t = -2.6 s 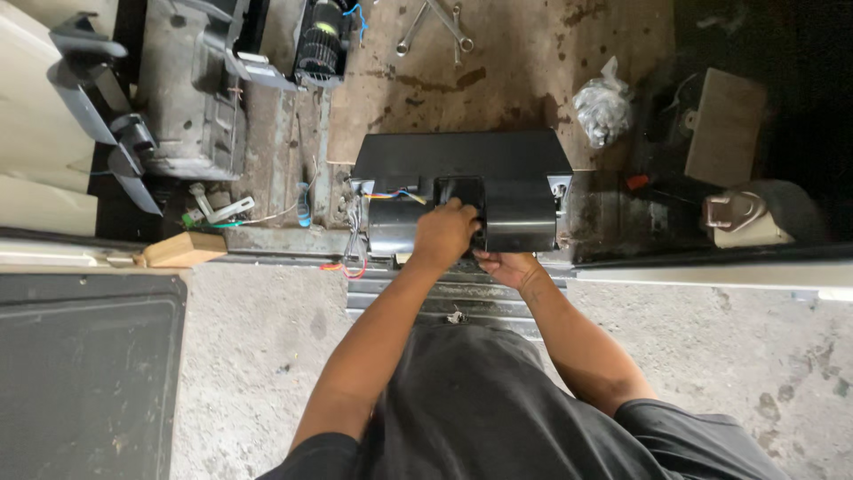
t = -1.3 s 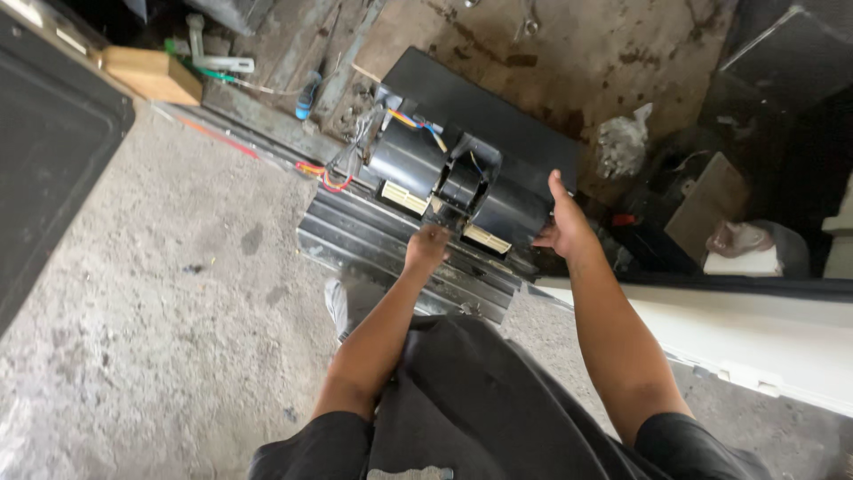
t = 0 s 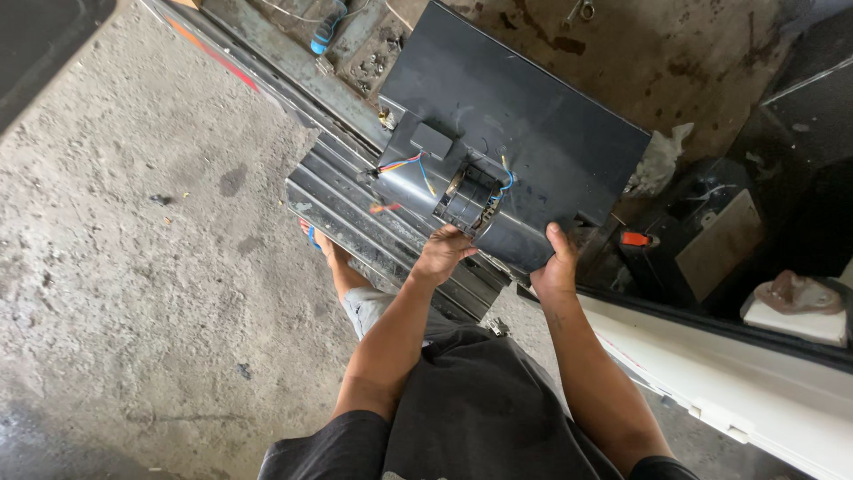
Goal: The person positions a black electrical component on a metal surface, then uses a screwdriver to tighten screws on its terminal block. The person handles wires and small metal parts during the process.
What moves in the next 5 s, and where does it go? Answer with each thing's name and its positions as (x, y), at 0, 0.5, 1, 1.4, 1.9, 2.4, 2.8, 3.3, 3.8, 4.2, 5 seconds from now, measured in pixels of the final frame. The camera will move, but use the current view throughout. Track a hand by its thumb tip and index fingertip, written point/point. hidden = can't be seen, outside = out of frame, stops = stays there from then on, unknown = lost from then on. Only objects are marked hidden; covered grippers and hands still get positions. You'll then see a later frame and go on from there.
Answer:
black blower housing unit with wires: (504, 147) (504, 143) (493, 144) (492, 139) (489, 143) (492, 135) (489, 138) (492, 136) (506, 131) (511, 125) (502, 125)
left hand: (475, 230)/(474, 226) (475, 235)/(473, 233) (429, 205)/(456, 203) (426, 202)/(461, 204) (463, 220)/(465, 212) (458, 216)/(457, 216) (455, 225)/(449, 226) (388, 100)/(345, 86) (413, 82)/(385, 58) (420, 73)/(397, 54) (414, 70)/(390, 55)
right hand: (553, 222)/(551, 203) (550, 227)/(549, 208) (545, 224)/(539, 209) (540, 224)/(539, 203) (530, 220)/(533, 206) (531, 221)/(540, 204) (529, 219)/(533, 204) (530, 215)/(537, 199) (541, 225)/(550, 208) (548, 213)/(548, 202) (545, 204)/(544, 198)

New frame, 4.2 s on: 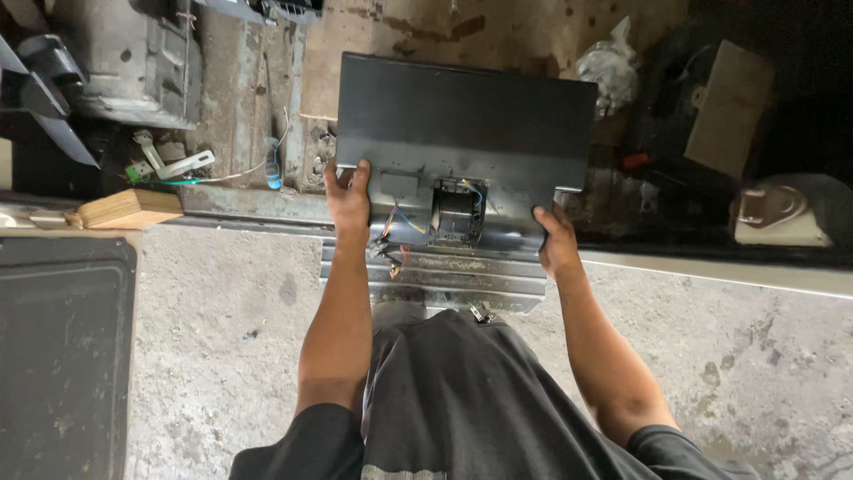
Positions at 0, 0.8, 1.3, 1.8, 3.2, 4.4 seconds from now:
black blower housing unit with wires: (462, 151) (455, 156) (459, 156) (459, 154) (463, 154) (431, 174)
left hand: (365, 164)/(340, 154) (360, 164)/(336, 158) (358, 169)/(336, 163) (356, 173)/(332, 166) (359, 158)/(347, 155) (388, 225)/(376, 219)
right hand: (538, 206)/(537, 188) (531, 201)/(531, 186) (535, 204)/(535, 187) (538, 207)/(540, 184) (474, 261)/(470, 240) (329, 129)/(331, 75)

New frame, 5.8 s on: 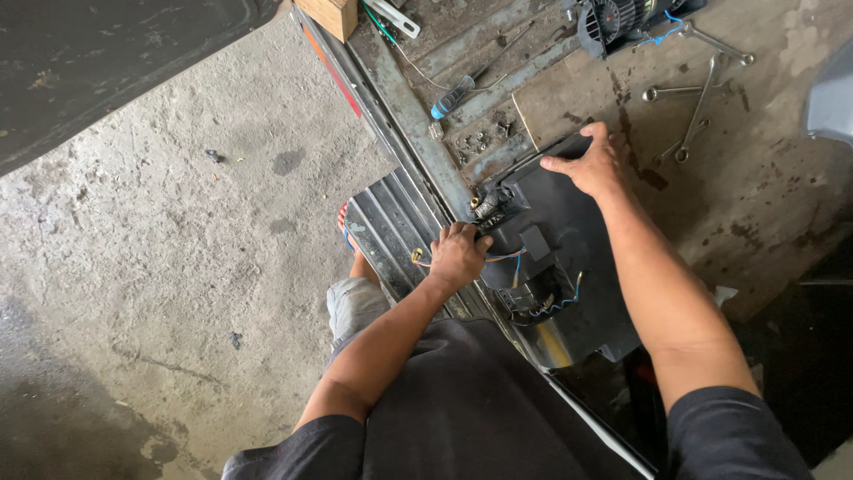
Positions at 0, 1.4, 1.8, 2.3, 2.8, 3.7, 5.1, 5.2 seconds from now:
black blower housing unit with wires: (560, 253) (534, 246) (531, 249) (529, 254) (524, 259) (535, 256) (565, 251) (568, 251)
left hand: (491, 240)/(477, 232) (566, 155)/(504, 152) (558, 157)/(503, 156) (548, 160)/(493, 163) (540, 165)/(488, 173) (572, 167)/(547, 126) (507, 243)/(512, 229) (490, 239)/(487, 233)
right hand: (540, 161)/(588, 124) (636, 329)/(606, 334) (625, 324)/(595, 331) (637, 322)/(612, 327) (627, 320)/(606, 332) (636, 287)/(665, 304) (562, 317)/(599, 302) (548, 330)/(588, 315)

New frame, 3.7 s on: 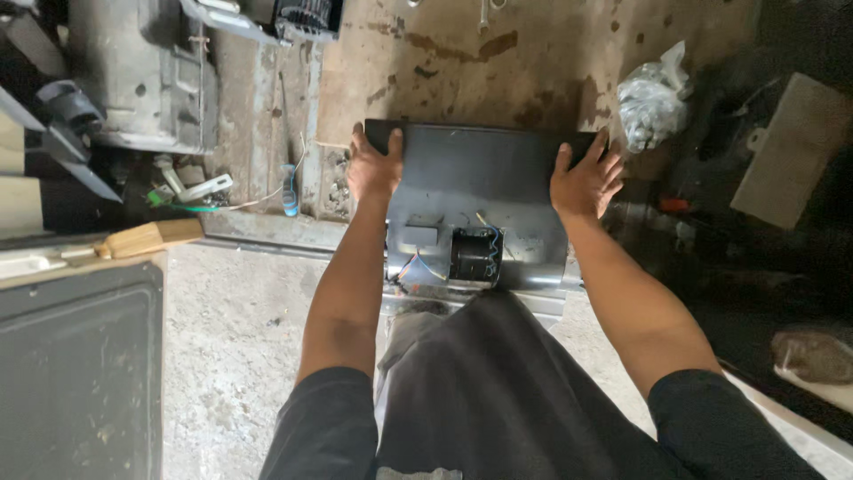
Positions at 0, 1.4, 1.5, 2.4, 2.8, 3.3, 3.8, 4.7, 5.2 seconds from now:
black blower housing unit with wires: (477, 200) (477, 213) (475, 215) (461, 209) (466, 205) (476, 201) (475, 199) (480, 211) (480, 211)
small metal spring clips: (301, 223) (301, 223) (301, 223) (301, 223) (301, 223) (301, 223) (299, 232) (166, 213) (274, 233)
left hand: (398, 136)/(355, 128) (410, 246)/(404, 231) (399, 253)/(397, 248) (438, 238)/(403, 247) (433, 240)/(423, 234) (424, 265)/(424, 271) (308, 227)/(300, 224) (199, 206)/(167, 201) (286, 223)/(269, 216)
right hand: (563, 148)/(608, 129) (508, 252)/(526, 209) (509, 272)/(523, 232) (504, 229)/(544, 199) (505, 228)/(520, 200) (503, 226)/(518, 198) (507, 227)/(525, 197) (544, 330)/(556, 329) (528, 367)/(533, 376)

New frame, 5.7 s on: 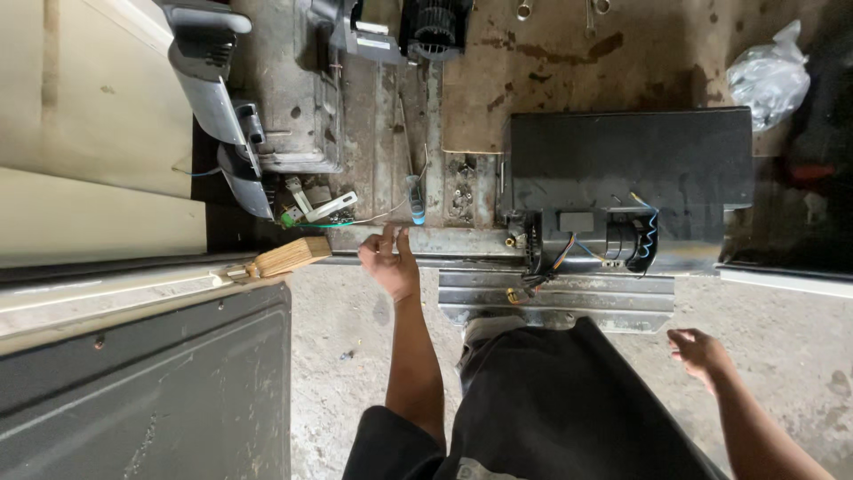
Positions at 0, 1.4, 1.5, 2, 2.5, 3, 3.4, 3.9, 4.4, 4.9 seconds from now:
small metal spring clips: (388, 243) outside outside outside outside outside outside outside outside (644, 398)
left hand: (407, 229)/(391, 221) (550, 420)/(585, 414) (547, 442)/(579, 430) outside outside outside outside outside outside (607, 397)/(598, 389)
right hand: (658, 321)/(661, 324) outside/(613, 479) outside outside outside outside outside outside outside/(636, 471) (645, 376)/(620, 368)

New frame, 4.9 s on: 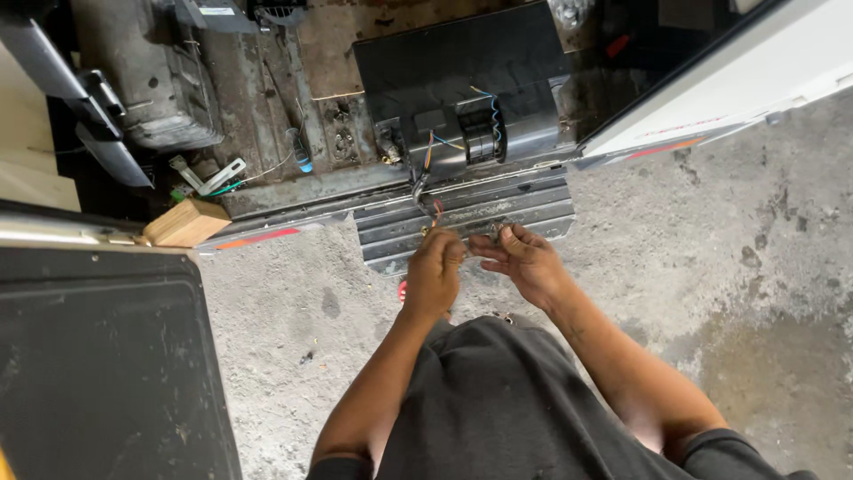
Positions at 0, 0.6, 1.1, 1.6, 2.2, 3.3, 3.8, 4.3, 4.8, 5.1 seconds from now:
small metal spring clips: (496, 235) (508, 203) (479, 184) (484, 185) (484, 190) stops
left hand: (468, 246)/(462, 243) (351, 251)/(344, 244) (425, 176)/(405, 146) (462, 163)/(442, 98) (464, 161)/(445, 98) (459, 154)/(479, 94) (480, 177)/(475, 96) stops
right hand: (507, 229)/(490, 233) (499, 204)/(498, 205) (467, 180)/(472, 186) (474, 179)/(472, 187) (478, 182)/(476, 187) (475, 178)/(469, 178) (478, 174)/(473, 175) (479, 175)/(476, 175) (481, 176)/(485, 173) (476, 176)/(475, 176)

